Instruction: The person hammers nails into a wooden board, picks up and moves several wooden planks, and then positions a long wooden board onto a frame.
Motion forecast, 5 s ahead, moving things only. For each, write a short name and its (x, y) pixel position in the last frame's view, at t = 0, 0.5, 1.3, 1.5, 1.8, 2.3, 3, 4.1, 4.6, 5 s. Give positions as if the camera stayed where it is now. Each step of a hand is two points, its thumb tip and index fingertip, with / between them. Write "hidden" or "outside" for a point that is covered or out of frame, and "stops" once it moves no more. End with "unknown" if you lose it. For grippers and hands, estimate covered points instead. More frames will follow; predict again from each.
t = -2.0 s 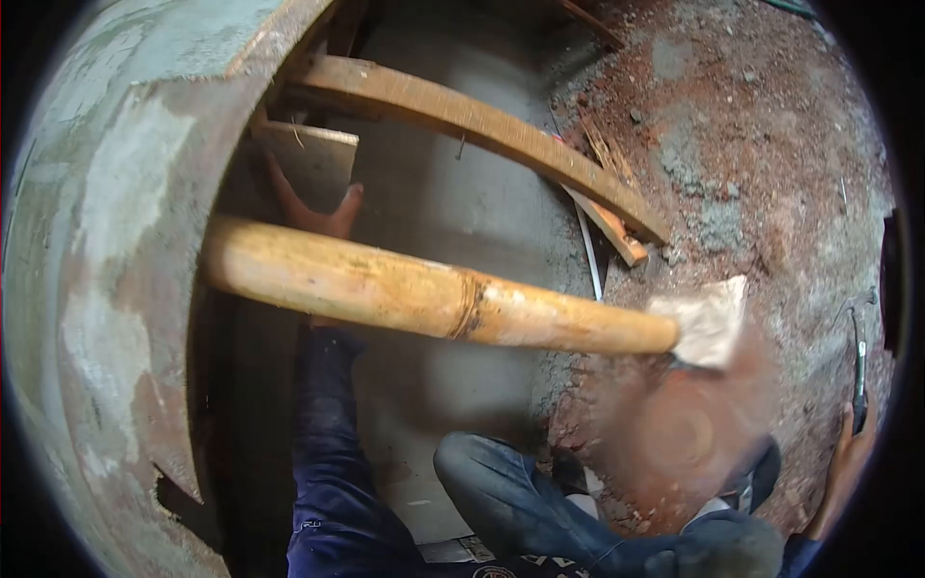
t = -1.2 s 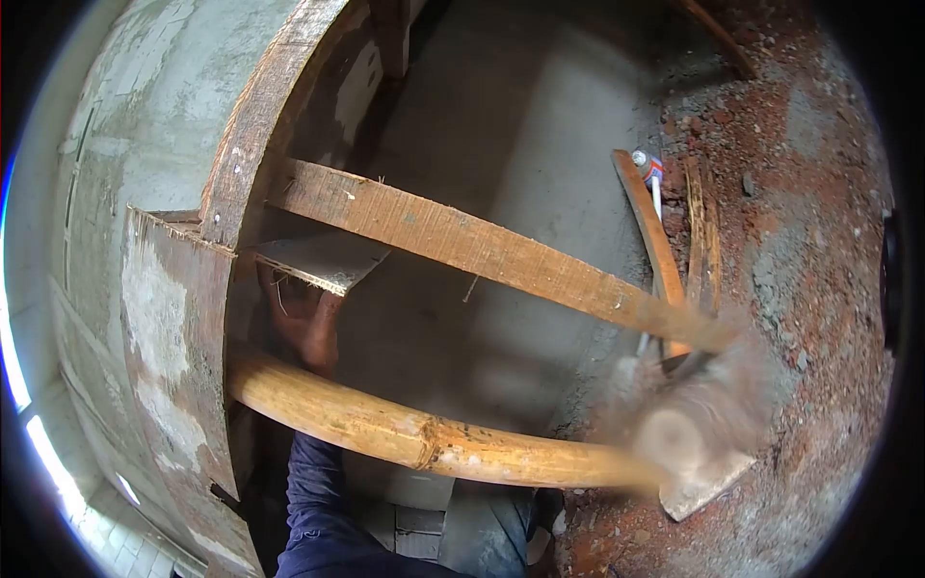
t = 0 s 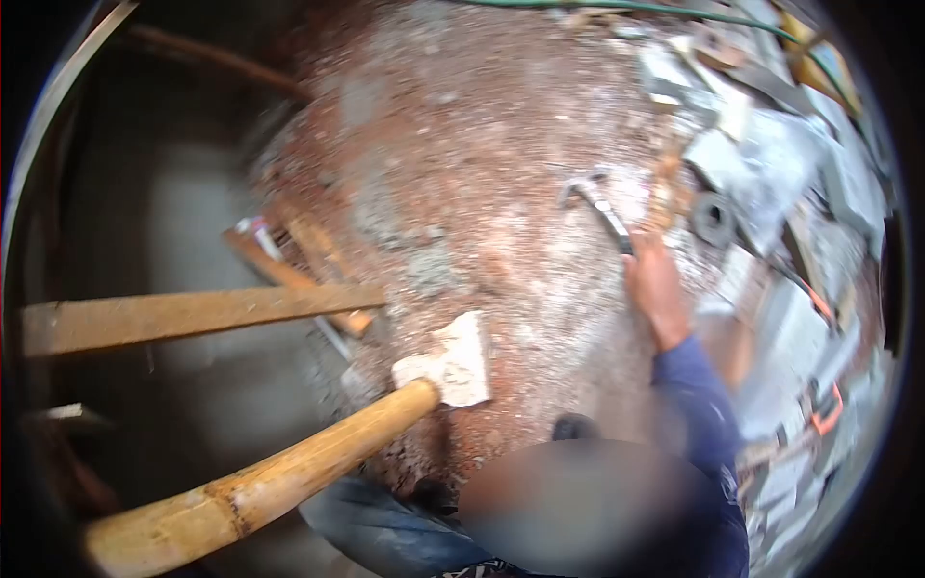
claw hammer: (608, 217) (615, 237) (630, 287) (634, 304) (634, 304) (578, 385) (491, 479) (146, 558) (87, 507) (109, 546)
steel nail: hidden (558, 170) (531, 256) (521, 285) (497, 416) (257, 569) hidden hidden hidden hidden
left hand: (60, 392)/(37, 386) (57, 380)/(32, 377) (289, 543)/(290, 539) (451, 470)/(447, 448) (506, 419)/(501, 396) (274, 556)/(261, 544) (179, 498)/(169, 492) unknown
right hand: (629, 260)/(635, 235) (582, 196)/(582, 184) (562, 170)/(559, 160) (538, 268)/(531, 265) (515, 401)/(504, 396) (684, 296)/(698, 273) (512, 535)/(527, 526) (207, 536)/(209, 528) (121, 487)/(123, 489) (125, 506)/(124, 507)

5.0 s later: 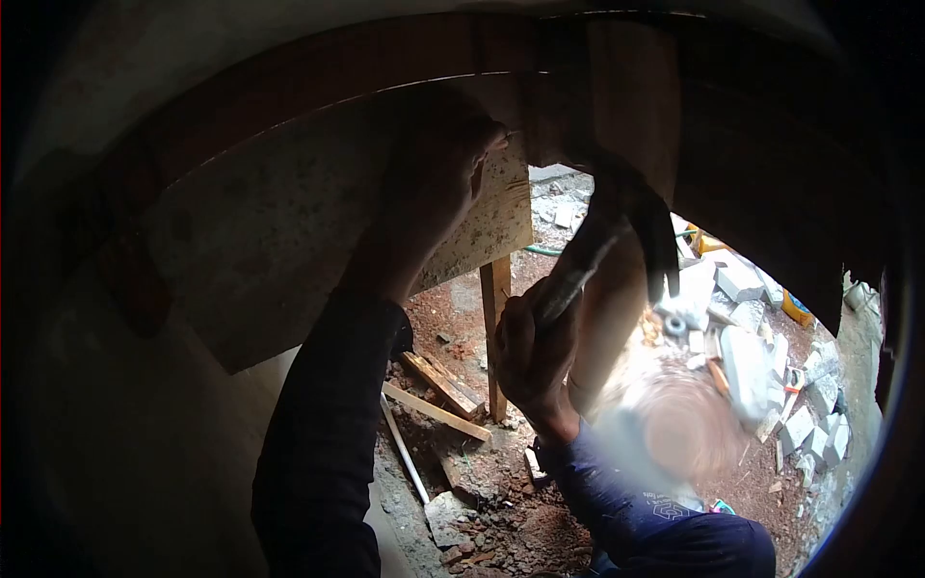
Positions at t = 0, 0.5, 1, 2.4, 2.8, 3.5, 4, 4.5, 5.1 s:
claw hammer: (590, 246) (546, 221) (547, 234) (582, 266) (531, 221) (535, 224) (531, 227) (616, 292) (592, 273)
steel nail: (507, 134) (507, 139) (505, 143) (491, 146) stops
left hand: (479, 146)/(499, 132) (488, 154)/(506, 143) (485, 155)/(497, 146) (429, 243)/(452, 186) (424, 244)/(451, 186) (417, 248)/(453, 184) (427, 246)/(452, 187) stops
right hand: (511, 304)/(534, 290) (498, 297)/(522, 288) (499, 303)/(516, 275) (512, 303)/(508, 297) (501, 280)/(496, 274) (503, 290)/(502, 294) (501, 291)/(501, 288) (527, 315)/(516, 310) (522, 299)/(520, 312)

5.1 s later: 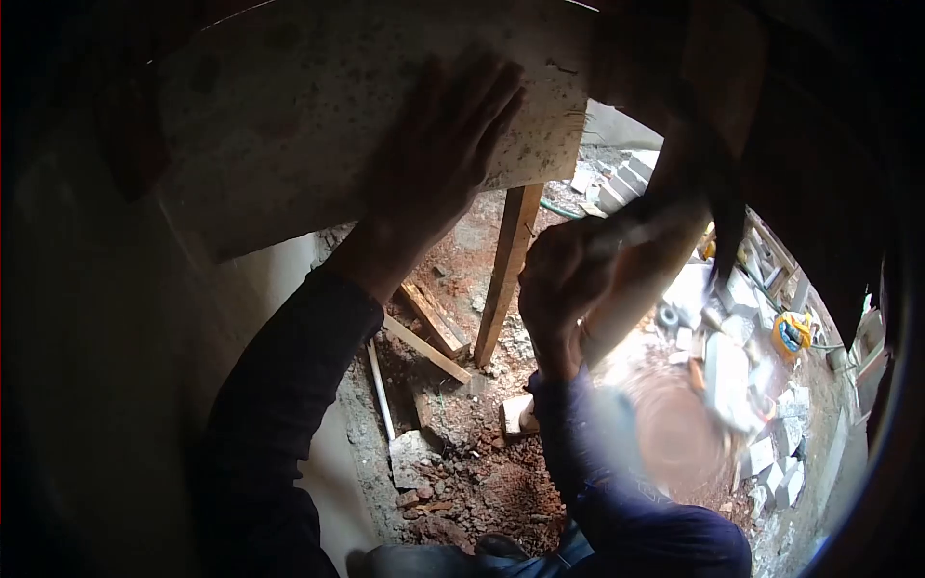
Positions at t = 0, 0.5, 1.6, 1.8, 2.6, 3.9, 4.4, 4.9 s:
claw hammer: (650, 214) (601, 145) (702, 345) (700, 370) (635, 414) (636, 387) (655, 384) (676, 381)
steel nail: hidden hidden hidden hidden hidden (448, 422) (145, 158) (177, 129)
left hand: (470, 154)/(523, 94) (471, 153)/(523, 95) (473, 161)/(510, 95) (480, 209)/(506, 155) (482, 520)/(474, 499) (446, 432)/(452, 425) (157, 174)/(153, 159) (185, 150)/(180, 132)
right hand: (568, 226)/(560, 240) (555, 193)/(550, 206) (691, 395)/(689, 383) (700, 397)/(704, 393) (596, 305)/(600, 297) (618, 412)/(625, 401) (626, 417)/(629, 418) (683, 419)/(685, 426)

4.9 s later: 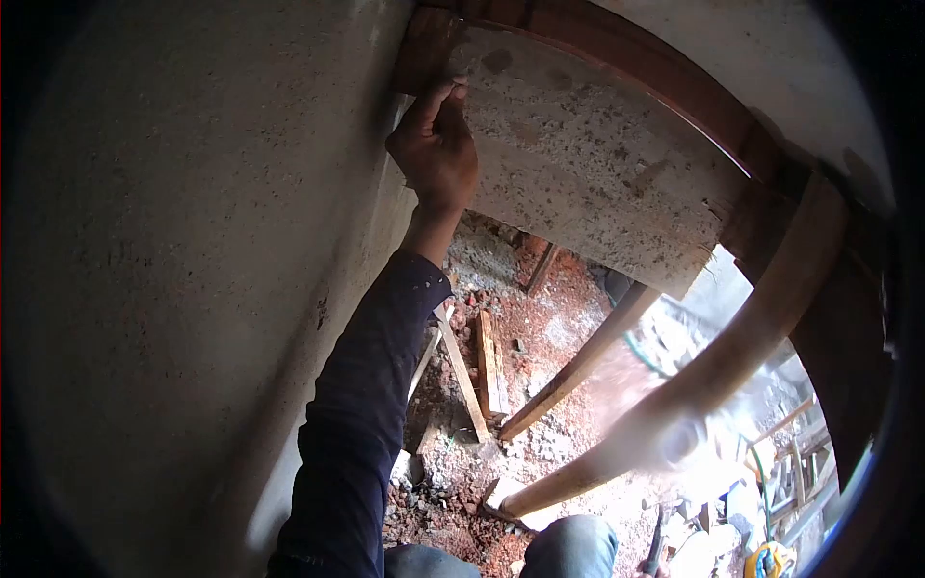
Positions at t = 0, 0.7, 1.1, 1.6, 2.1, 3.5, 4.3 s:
claw hammer: (656, 540) (628, 208) (546, 138) (567, 152) (600, 159) (578, 142) (551, 156)
steel nail: (461, 81) (482, 79) (476, 86) (484, 82) (478, 88) (478, 88) hidden
left hand: (457, 98)/(464, 84) (476, 91)/(483, 78) (469, 95)/(479, 79) (472, 95)/(480, 83) (470, 134)/(443, 107) (456, 155)/(455, 137) (457, 158)/(459, 139)
right hand: (640, 577)/outside (585, 298)/(610, 285) (549, 202)/(569, 184) (548, 202)/(571, 193) (558, 224)/(581, 225) (550, 201)/(574, 190) (538, 214)/(567, 201)

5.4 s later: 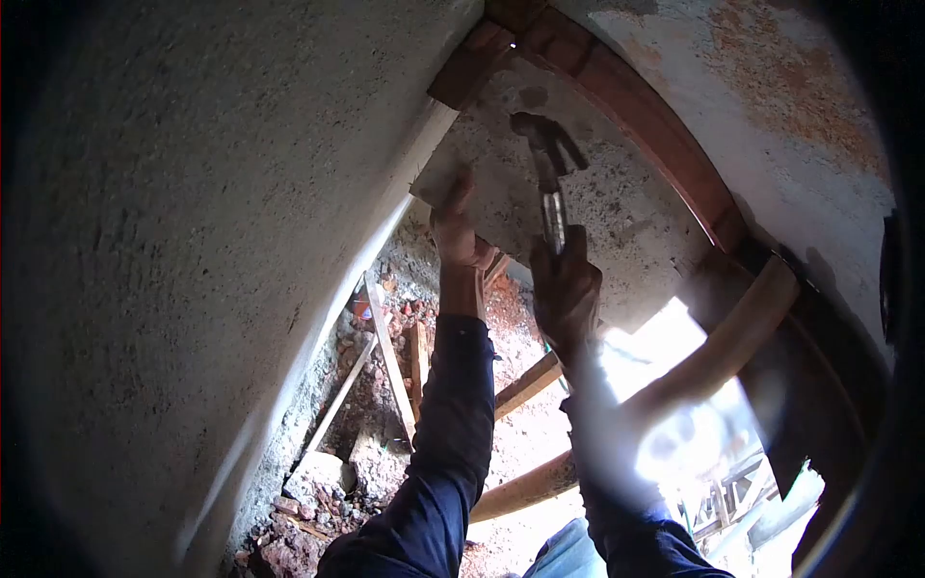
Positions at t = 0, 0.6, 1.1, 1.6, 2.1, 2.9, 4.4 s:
claw hammer: (549, 191) (539, 191) (604, 221) (590, 208) (601, 200) (572, 188) (612, 562)
left hand: (467, 180)/(466, 155) (466, 182)/(469, 157) (467, 175)/(463, 152) (466, 177)/(466, 157) (466, 176)/(463, 152) (462, 177)/(464, 150) (518, 290)/(525, 284)
right hand: (541, 248)/(556, 232) (545, 248)/(560, 250) (567, 238)/(589, 230) (567, 246)/(584, 242) (574, 236)/(597, 223) (578, 245)/(604, 229) outside

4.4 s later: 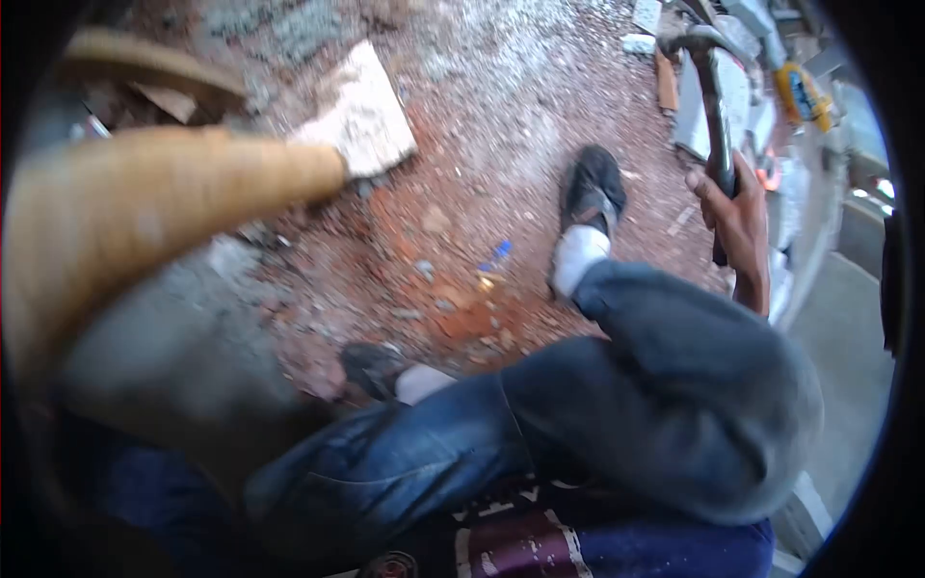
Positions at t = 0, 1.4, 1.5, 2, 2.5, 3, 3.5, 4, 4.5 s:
claw hammer: (715, 123) outside outside hidden hidden hidden hidden hidden hidden
right hand: (682, 174)/(698, 179) outside outside unknown

